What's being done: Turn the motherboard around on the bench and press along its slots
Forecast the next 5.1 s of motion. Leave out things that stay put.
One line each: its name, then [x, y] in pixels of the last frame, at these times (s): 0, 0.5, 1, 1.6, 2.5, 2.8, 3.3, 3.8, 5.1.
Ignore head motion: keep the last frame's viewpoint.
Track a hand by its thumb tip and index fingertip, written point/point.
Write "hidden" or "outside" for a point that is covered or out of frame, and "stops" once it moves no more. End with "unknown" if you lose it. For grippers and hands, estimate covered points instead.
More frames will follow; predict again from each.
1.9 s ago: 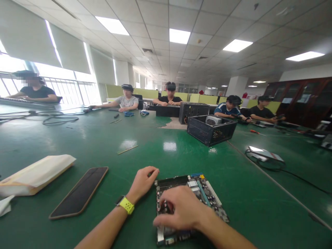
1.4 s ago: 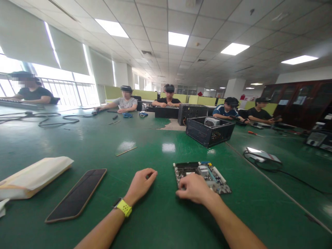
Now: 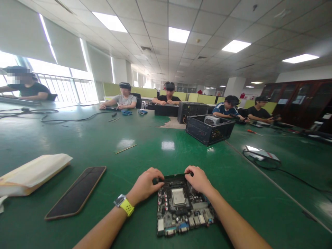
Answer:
right hand: [187, 175]/[185, 175] [187, 175]/[184, 175] [186, 175]/[183, 175] [186, 175]/[182, 175] [185, 175]/[181, 175] [185, 175]/[181, 175] [185, 175]/[182, 175] [185, 175]/[181, 175] [178, 176]/[179, 178]

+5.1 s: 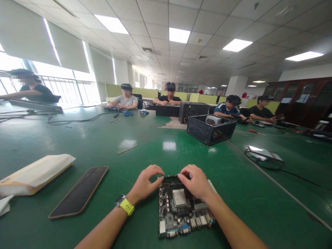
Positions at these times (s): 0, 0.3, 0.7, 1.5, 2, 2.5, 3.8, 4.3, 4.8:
black motherboard: [185, 205] [190, 200] [210, 170] [187, 205] [187, 205] [187, 205] [191, 202] [214, 174] [196, 187]
left hand: [163, 178]/[165, 178] [160, 172]/[160, 175] [159, 172]/[159, 175] [163, 181]/[164, 177] [164, 182]/[166, 182] [164, 183]/[166, 184] [159, 175]/[161, 172] stops
right hand: [179, 177]/[180, 179] [150, 248]/[162, 232] [189, 178]/[190, 178] [183, 174]/[181, 175] [187, 175]/[185, 177] [186, 176]/[184, 175] [146, 237]/[159, 222] [191, 175]/[191, 178] [172, 198]/[173, 205]

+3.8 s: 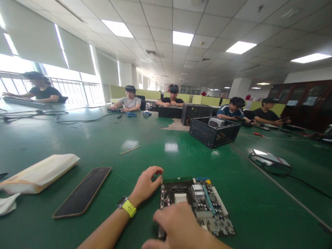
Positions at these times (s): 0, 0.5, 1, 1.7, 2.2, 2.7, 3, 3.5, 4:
black motherboard: [193, 206] [218, 178] [199, 191] [184, 207] [184, 207] [188, 202] [189, 200] [214, 162] [187, 206]
left hand: [161, 177]/[164, 174] [161, 176]/[164, 175] [162, 178]/[164, 176] [158, 184]/[162, 181] [158, 183]/[162, 180] [159, 176]/[161, 174] [159, 175]/[160, 174] [160, 176]/[162, 176] [161, 184]/[166, 174]
right hand: [148, 241]/[161, 226] [194, 178]/[194, 181] [174, 202]/[176, 209] [186, 177]/[184, 178] [185, 177]/[184, 177] [147, 231]/[161, 216] [153, 229]/[163, 220] [204, 172]/[206, 175] [179, 191]/[173, 189]

